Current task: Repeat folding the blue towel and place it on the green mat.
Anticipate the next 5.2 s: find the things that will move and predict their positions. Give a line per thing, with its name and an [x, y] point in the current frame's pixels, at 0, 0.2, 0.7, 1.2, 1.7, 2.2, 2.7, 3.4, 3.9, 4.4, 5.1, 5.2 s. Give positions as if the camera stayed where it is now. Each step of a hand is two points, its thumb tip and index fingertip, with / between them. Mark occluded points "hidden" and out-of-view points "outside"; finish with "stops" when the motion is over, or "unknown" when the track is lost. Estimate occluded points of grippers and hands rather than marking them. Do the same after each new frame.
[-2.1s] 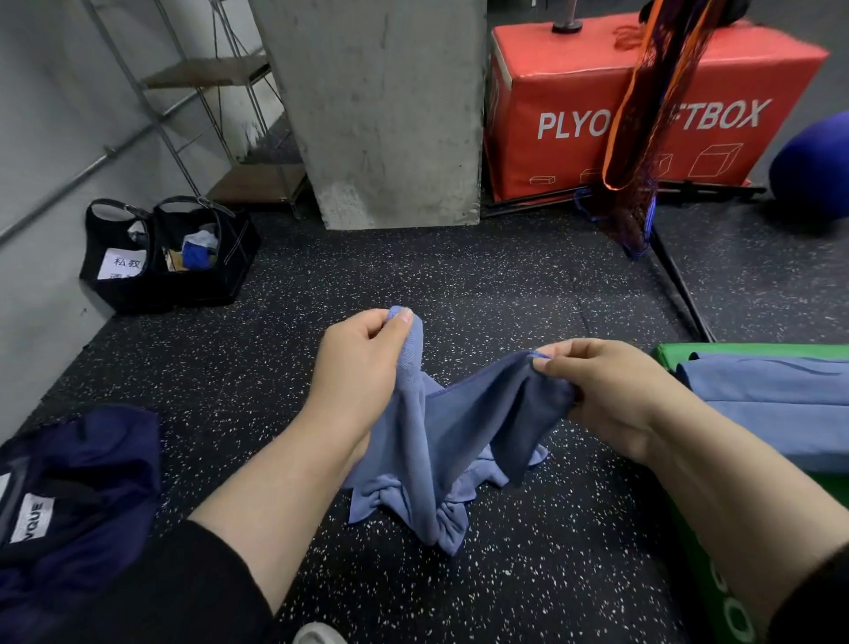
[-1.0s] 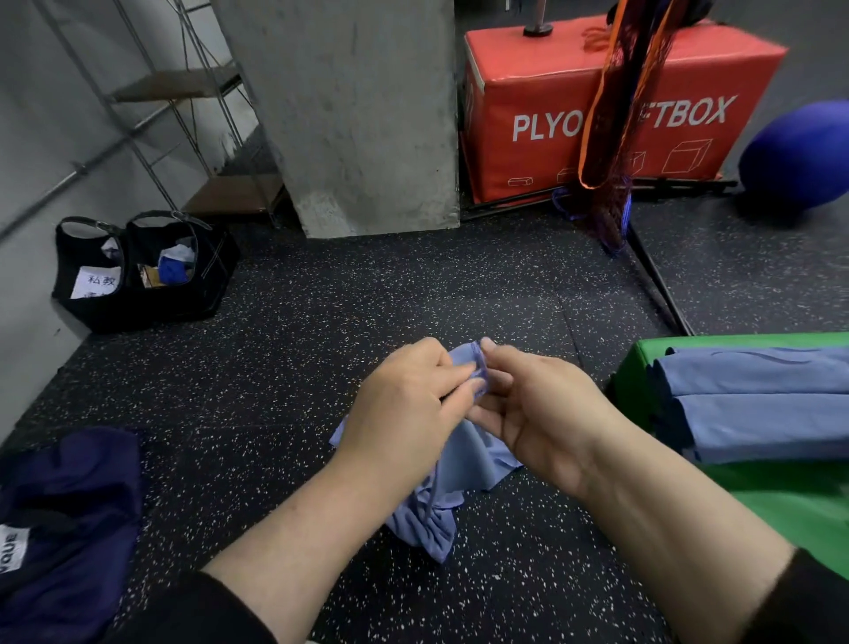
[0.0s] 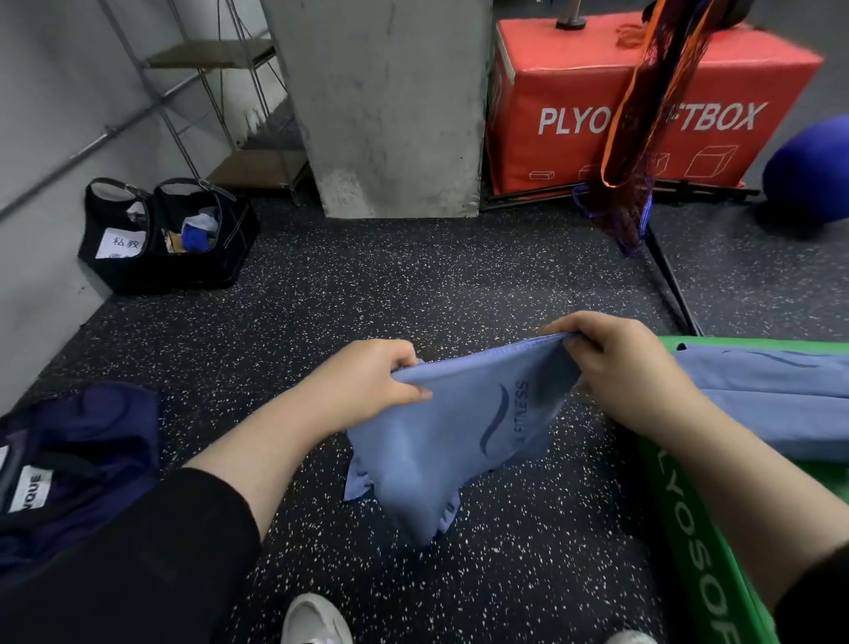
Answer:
blue towel: [458, 422] [467, 400] [459, 394] [459, 369] [415, 413] [466, 403] [454, 387] [441, 366] [452, 390] [468, 390] [475, 395] [472, 405]
left hand: [433, 394]/[404, 388] [418, 394]/[387, 394] [372, 348]/[351, 354] [377, 301]/[383, 297] [468, 327]/[460, 314] [428, 364]/[422, 375] [323, 355]/[337, 362] [302, 307]/[321, 307] [365, 327]/[368, 331] [473, 332]/[473, 339] [462, 386]/[465, 314] [459, 379]/[440, 360]
right hand: [574, 336]/[544, 339] [577, 331]/[548, 335] [579, 330]/[558, 333] [602, 337]/[581, 334] [454, 345]/[448, 335] [477, 332]/[479, 347] [553, 296]/[562, 314] [552, 315]/[582, 326] [540, 341]/[531, 357] [482, 331]/[458, 350] [501, 347]/[477, 355] [503, 349]/[477, 353]

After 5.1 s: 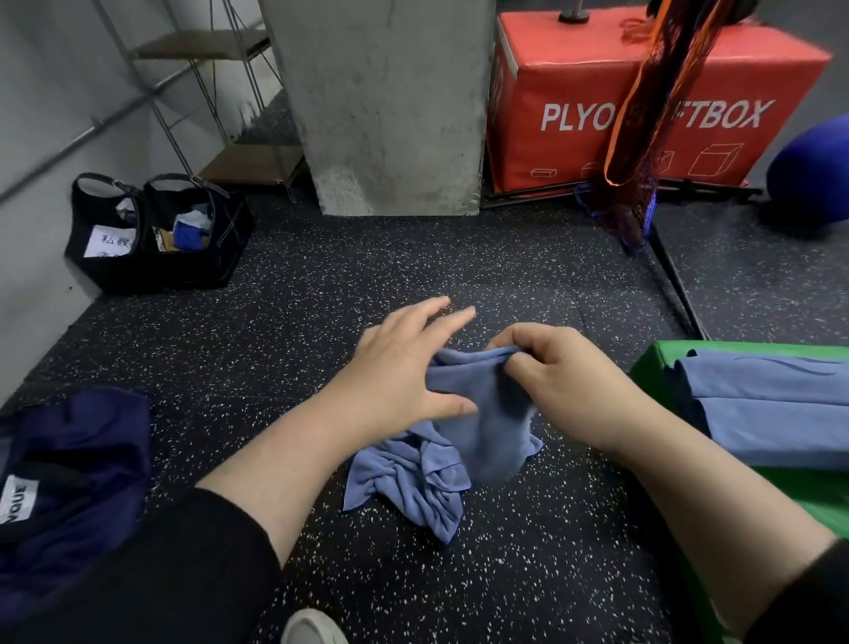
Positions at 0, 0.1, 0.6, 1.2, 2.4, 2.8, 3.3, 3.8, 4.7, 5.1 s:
blue towel: [488, 414] [484, 425] [458, 400] [464, 413] [471, 435] [471, 443] [495, 402] [559, 416] [834, 425] [840, 428]
left hand: [472, 403]/[475, 325] [469, 395]/[449, 375] [459, 350]/[435, 352] [447, 345]/[443, 356] [482, 464]/[472, 429] [425, 514]/[423, 465] [402, 442]/[401, 405] [452, 421]/[456, 400] [740, 412]/[719, 390] [749, 405]/[731, 373]
right hand: [516, 362]/[490, 371] [518, 364]/[490, 369] [528, 345]/[513, 353] [478, 359]/[486, 371] [539, 316]/[531, 314] [586, 329]/[581, 327] [636, 342]/[625, 339] [682, 390]/[686, 390] outside outside

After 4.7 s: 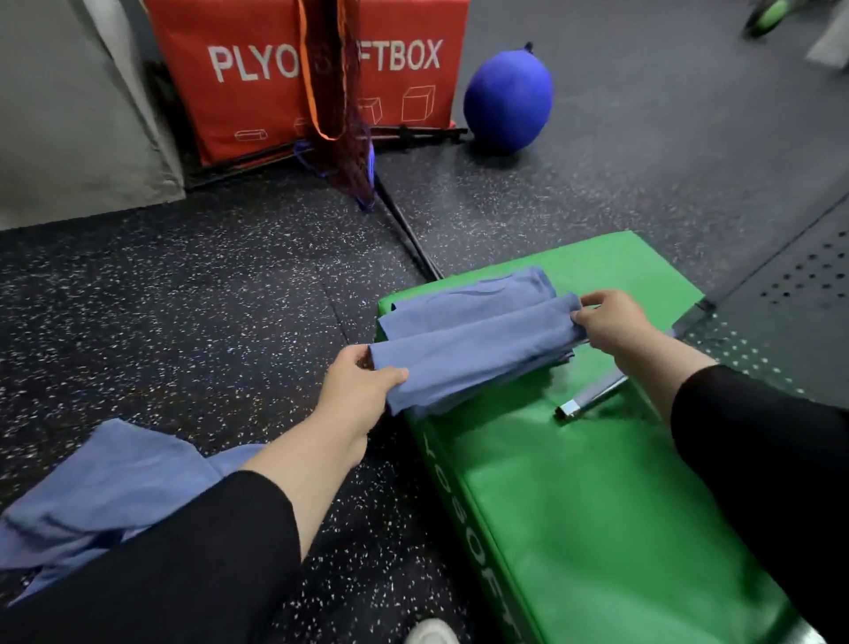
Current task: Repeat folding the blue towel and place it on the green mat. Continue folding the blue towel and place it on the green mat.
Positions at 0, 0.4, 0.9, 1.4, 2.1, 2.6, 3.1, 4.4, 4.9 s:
blue towel: [478, 352] [496, 344] [471, 348] [399, 405] stops
blue towel: [113, 478] [113, 478] [113, 478] [113, 478] [113, 478] [58, 487] outside outside outside
left hand: [404, 369]/[387, 350] [427, 351]/[409, 322] [432, 362]/[424, 341] [48, 465]/[44, 464] [37, 565]/[42, 560] [36, 539]/[36, 541] outside outside outside
right hand: [576, 316]/[576, 308] [567, 299]/[583, 289] [514, 308]/[521, 294] [186, 429]/[201, 418] [178, 533]/[176, 518] [151, 478]/[151, 487] outside outside outside

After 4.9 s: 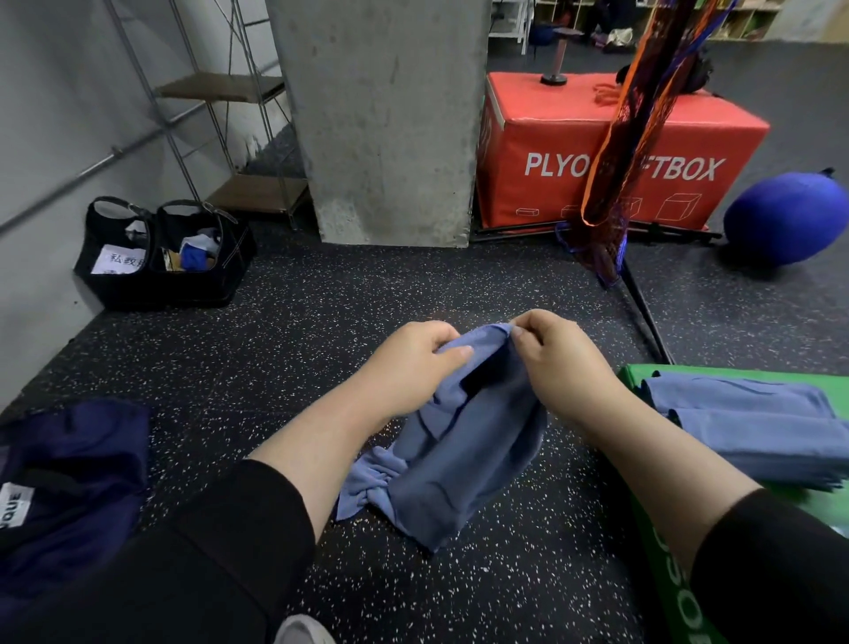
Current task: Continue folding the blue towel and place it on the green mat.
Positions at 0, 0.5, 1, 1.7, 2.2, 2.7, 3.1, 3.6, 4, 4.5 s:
blue towel: [467, 436] [458, 424] [478, 424] [465, 454] [482, 409] [455, 448] [456, 418] [456, 442] [457, 394] [456, 448]
left hand: [470, 345]/[455, 364] [465, 333]/[457, 353] [377, 364]/[408, 362] [463, 365]/[458, 351] [440, 316]/[422, 349] [471, 364]/[462, 375] [400, 324]/[394, 344] [460, 352]/[452, 367] [406, 326]/[403, 344] [476, 367]/[473, 347]
right hand: [516, 327]/[505, 338] [477, 345]/[480, 351] [510, 340]/[529, 367] [458, 377]/[466, 380] [499, 357]/[474, 346] [470, 358]/[477, 366] [496, 366]/[491, 371] [494, 365]/[484, 372] [534, 348]/[528, 347] [485, 351]/[482, 372]

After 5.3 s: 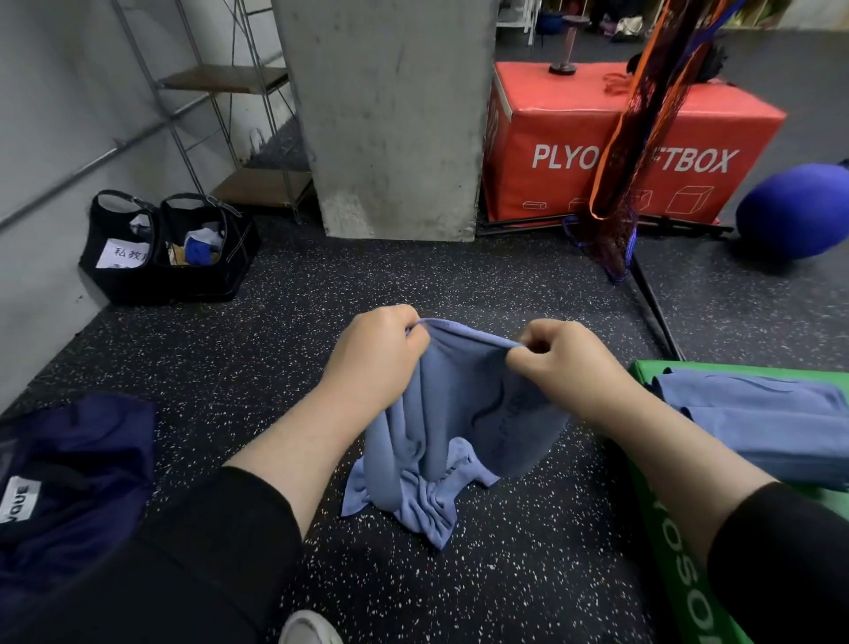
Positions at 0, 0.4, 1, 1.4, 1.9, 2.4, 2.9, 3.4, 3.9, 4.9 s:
blue towel: [458, 402] [455, 405] [458, 436] [457, 430] [460, 429] [478, 427] [482, 421] [464, 415] [474, 400] [426, 432]
left hand: [412, 328]/[402, 348] [410, 326]/[408, 344] [427, 359]/[396, 370] [432, 326]/[416, 359] [477, 339]/[471, 355] [498, 389]/[505, 341] [397, 385]/[405, 393] [341, 367]/[359, 360] [350, 364]/[361, 359] [461, 352]/[455, 369]
right hand: [514, 356]/[522, 366] [503, 376]/[515, 375] [495, 360]/[525, 372] [498, 367]/[492, 374] [482, 351]/[461, 352] [499, 352]/[474, 359] [572, 333]/[540, 337] [597, 353]/[580, 359] [596, 339]/[573, 336] [483, 390]/[481, 333]

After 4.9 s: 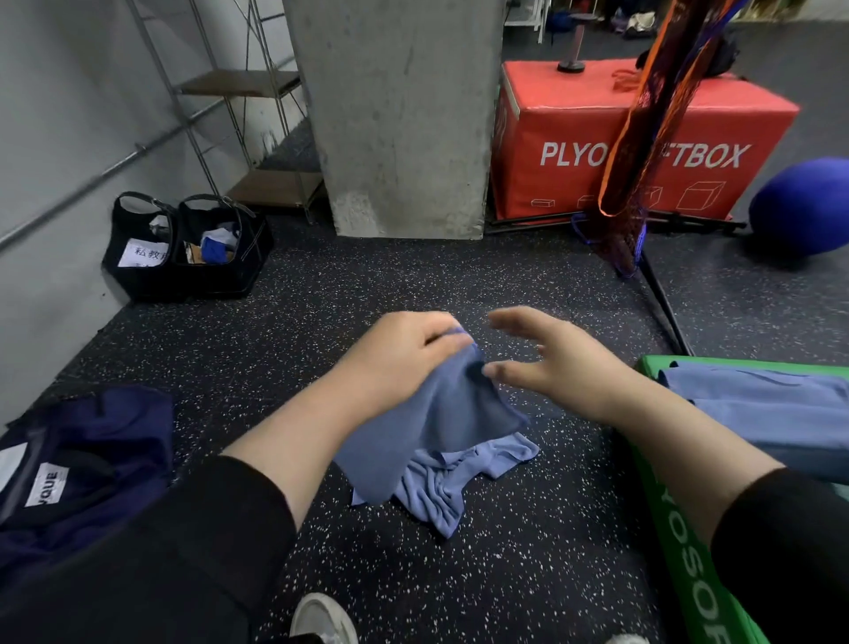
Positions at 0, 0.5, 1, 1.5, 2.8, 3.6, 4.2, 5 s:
blue towel: [431, 414] [464, 440] [465, 404] [465, 364] [476, 410] [463, 387] [464, 409] [468, 398]
left hand: [465, 339]/[460, 355] [445, 358]/[439, 378] [411, 400]/[389, 402] [334, 317]/[343, 326] [483, 358]/[494, 375] [443, 337]/[429, 340] [430, 338]/[445, 335] [472, 373]/[481, 356]
right hand: [486, 374]/[485, 321] [454, 361]/[450, 353] [532, 304]/[532, 321] [587, 297]/[577, 313] [492, 345]/[478, 348] [524, 329]/[500, 332] [480, 353]/[470, 362] [480, 337]/[484, 331]

